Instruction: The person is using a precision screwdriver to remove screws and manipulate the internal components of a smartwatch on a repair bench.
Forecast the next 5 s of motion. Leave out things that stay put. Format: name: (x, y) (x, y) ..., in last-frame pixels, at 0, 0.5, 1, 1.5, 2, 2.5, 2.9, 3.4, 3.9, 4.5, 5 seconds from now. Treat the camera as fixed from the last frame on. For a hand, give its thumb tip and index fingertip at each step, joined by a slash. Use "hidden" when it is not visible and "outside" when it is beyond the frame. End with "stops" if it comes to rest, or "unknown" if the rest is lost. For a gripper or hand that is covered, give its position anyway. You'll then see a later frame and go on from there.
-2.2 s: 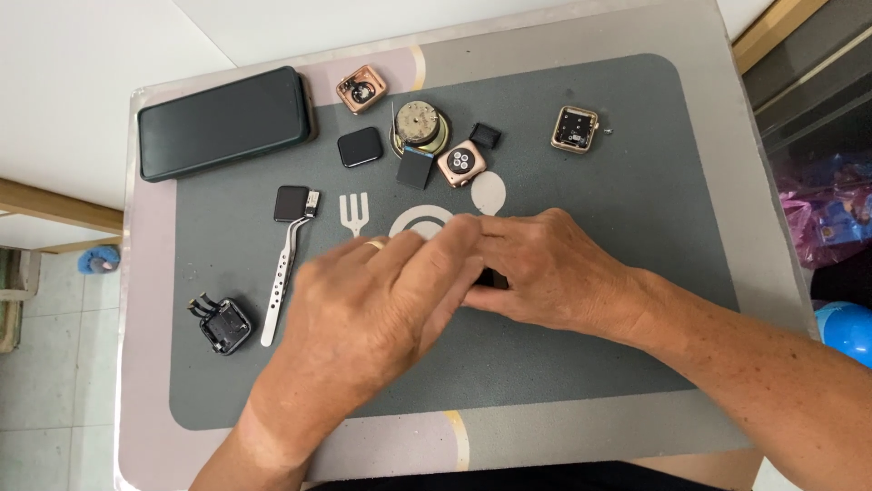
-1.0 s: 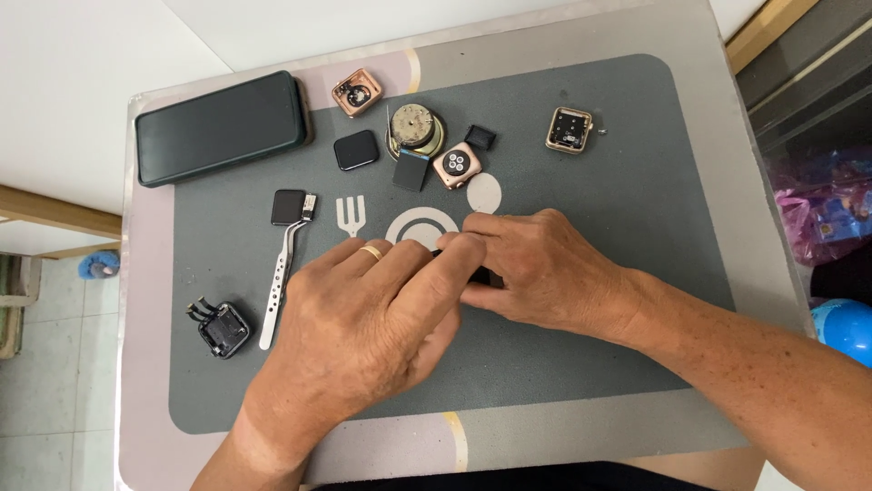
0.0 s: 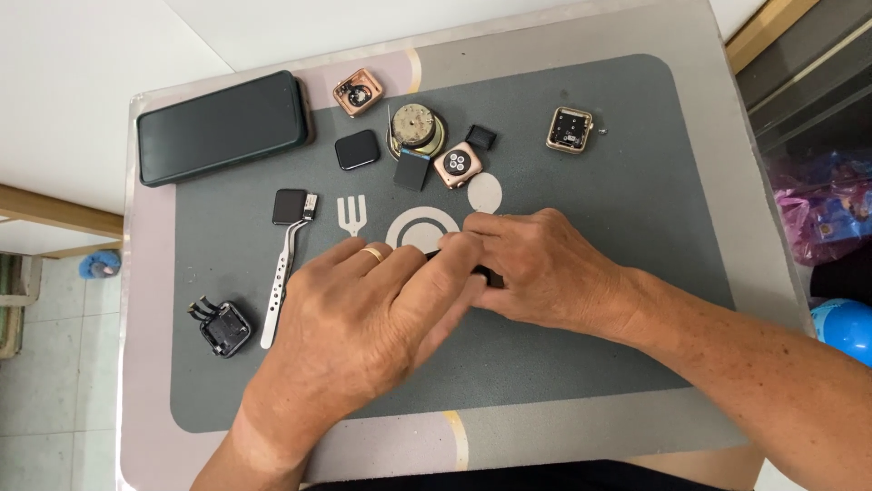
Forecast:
left hand: (475, 270)/(457, 250) (453, 254)/(456, 253) (434, 249)/(459, 252) (440, 260)/(471, 254) (433, 257)/(470, 251) (465, 265)/(462, 254) (483, 277)/(465, 250) (443, 254)/(457, 252) (429, 256)/(461, 248) stops
right hand: (459, 266)/(468, 260) (459, 267)/(475, 263) (447, 277)/(443, 242) (455, 269)/(440, 238) (451, 272)/(438, 239) (461, 262)/(440, 238) (461, 260)/(439, 239) (451, 266)/(441, 244) (453, 265)/(476, 263) stops

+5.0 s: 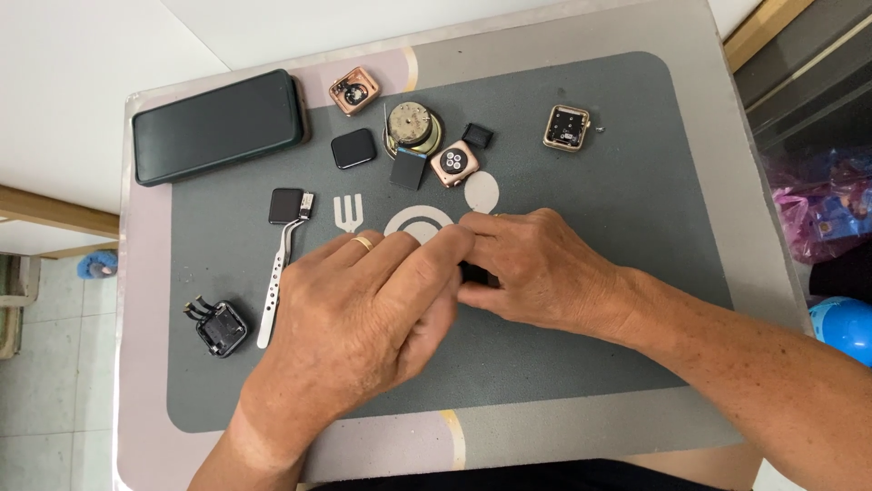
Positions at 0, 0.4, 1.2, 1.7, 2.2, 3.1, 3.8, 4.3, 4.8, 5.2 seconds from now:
left hand: (427, 254)/(452, 253) (445, 251)/(453, 234) (416, 256)/(451, 248) (447, 271)/(479, 247) (444, 248)/(452, 226) (413, 257)/(455, 247) (479, 272)/(458, 235) (474, 279)/(455, 237) (454, 261)/(458, 251) (415, 263)/(460, 249)

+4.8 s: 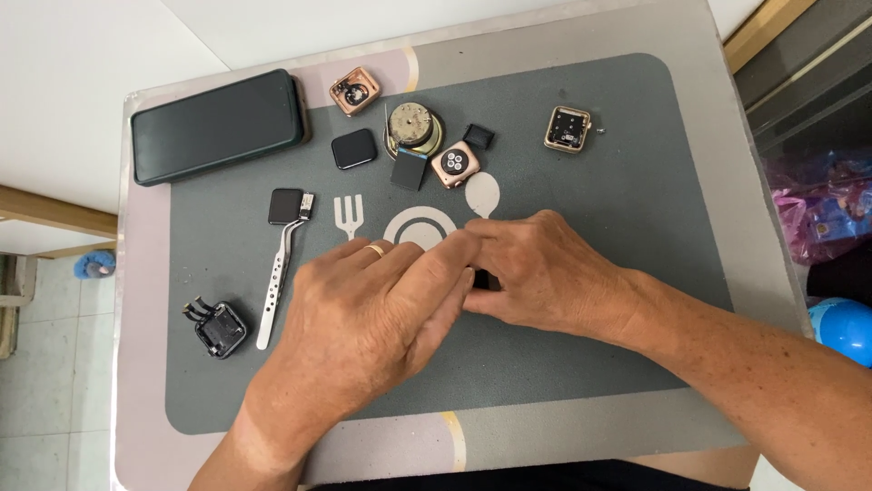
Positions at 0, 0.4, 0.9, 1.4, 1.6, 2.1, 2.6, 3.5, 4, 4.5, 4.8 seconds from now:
black opened smartwatch body: (482, 280) (473, 279) (474, 279) (478, 279) (477, 278) (478, 279) (457, 280) (454, 278) (472, 280) stops
left hand: (456, 262)/(460, 252) (416, 264)/(461, 250) (423, 259)/(458, 252) (447, 255)/(467, 227) (454, 252)/(456, 231) (444, 259)/(463, 236) (494, 283)/(459, 221) (487, 272)/(464, 222) (412, 258)/(466, 234) (456, 249)/(455, 220) (413, 253)/(460, 229)
right hand: (460, 279)/(474, 270) (460, 278)/(467, 270) (459, 275)/(471, 267) (457, 270)/(470, 269) (453, 274)/(463, 267) (458, 275)/(472, 271) (442, 292)/(452, 262) (466, 274)/(451, 263) (459, 277)/(463, 271) (439, 285)/(449, 267) (460, 277)/(455, 267)

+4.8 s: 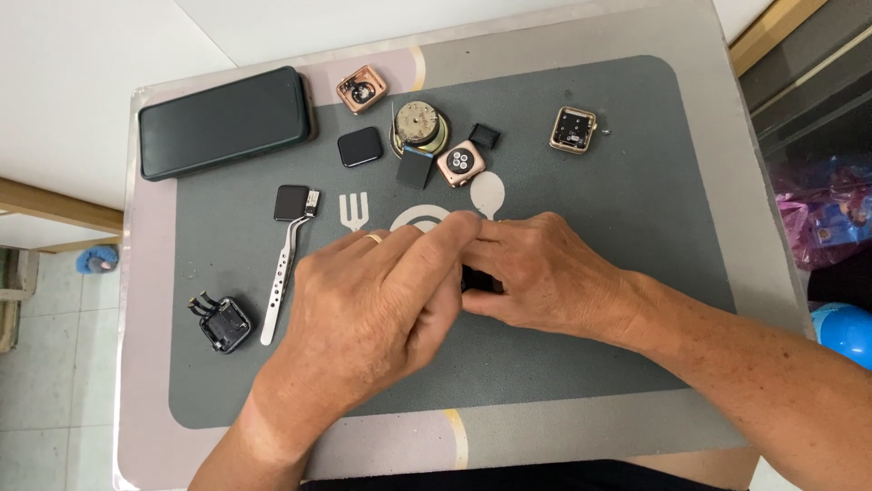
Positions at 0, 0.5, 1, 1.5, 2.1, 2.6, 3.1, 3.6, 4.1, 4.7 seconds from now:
left hand: (420, 250)/(466, 227) (427, 262)/(478, 234) (444, 250)/(469, 234) (461, 259)/(466, 254) (440, 246)/(463, 232) (414, 247)/(454, 223) (435, 251)/(462, 233) (424, 246)/(458, 227) (409, 246)/(454, 235) (440, 253)/(461, 233)
right hand: (463, 275)/(459, 265) (456, 277)/(480, 268) (455, 279)/(474, 269) (456, 284)/(457, 261) (455, 294)/(471, 270) (450, 284)/(478, 278) (464, 301)/(488, 289) (463, 285)/(468, 274) (458, 287)/(456, 278) (457, 285)/(476, 278)

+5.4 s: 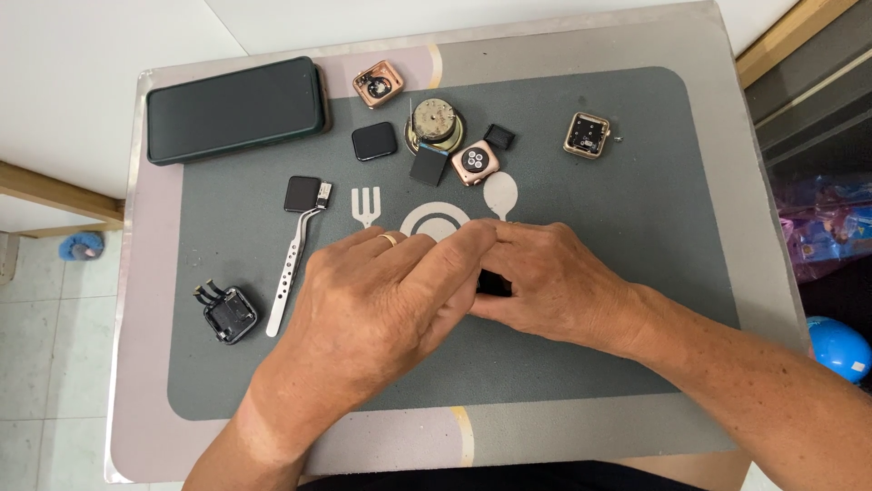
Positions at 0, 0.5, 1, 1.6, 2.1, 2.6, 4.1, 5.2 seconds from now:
left hand: (457, 245)/(480, 230) (460, 245)/(484, 230) (468, 263)/(475, 260) (469, 244)/(485, 231) (463, 250)/(486, 235) (459, 243)/(481, 234) (454, 261)/(487, 250) (465, 265)/(482, 253)
right hand: (458, 287)/(474, 276) (461, 284)/(479, 277) (468, 284)/(471, 268) (471, 285)/(486, 280) (465, 284)/(467, 270) (464, 282)/(468, 271) (468, 275)/(468, 262) (456, 271)/(463, 256)

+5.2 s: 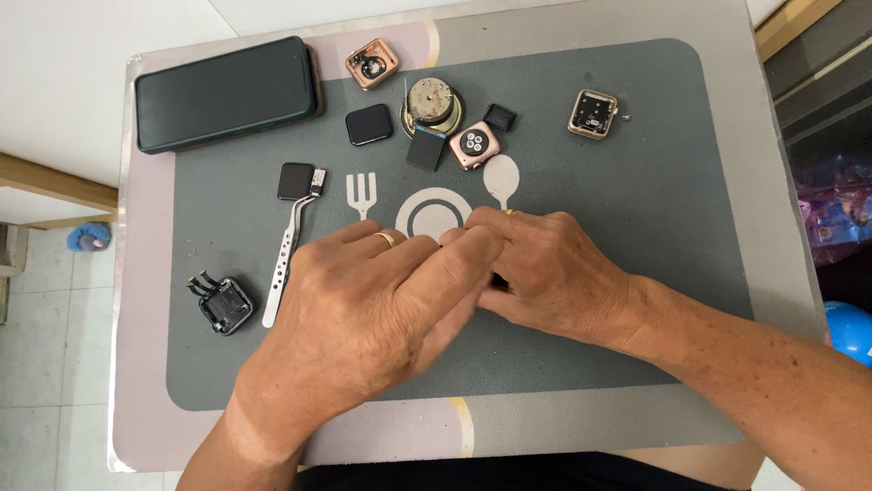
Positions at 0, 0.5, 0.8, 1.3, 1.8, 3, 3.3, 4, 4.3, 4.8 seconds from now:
black precision screwdriver: hidden hidden hidden hidden hidden (439, 278) (451, 281) (453, 249) (459, 221) (464, 201)
black opened smartwatch body: (497, 282) (497, 282) (494, 282) (489, 277) (490, 278) (477, 267) (480, 268) (475, 266) (461, 267) (461, 267)
left hand: (463, 254)/(480, 241) (459, 255)/(487, 248) (448, 258)/(485, 249) (501, 276)/(480, 240) (452, 246)/(480, 244) (480, 277)/(454, 250) (458, 279)/(494, 240) (451, 269)/(479, 211) (482, 247)/(484, 233) (479, 254)/(459, 222)
right hand: (457, 260)/(463, 244) (457, 265)/(456, 243) (457, 268)/(454, 245) (458, 248)/(463, 251) (452, 266)/(459, 244) (456, 267)/(455, 243) (454, 271)/(454, 243) (460, 279)/(462, 244) (470, 297)/(469, 239) (459, 209)/(512, 228)

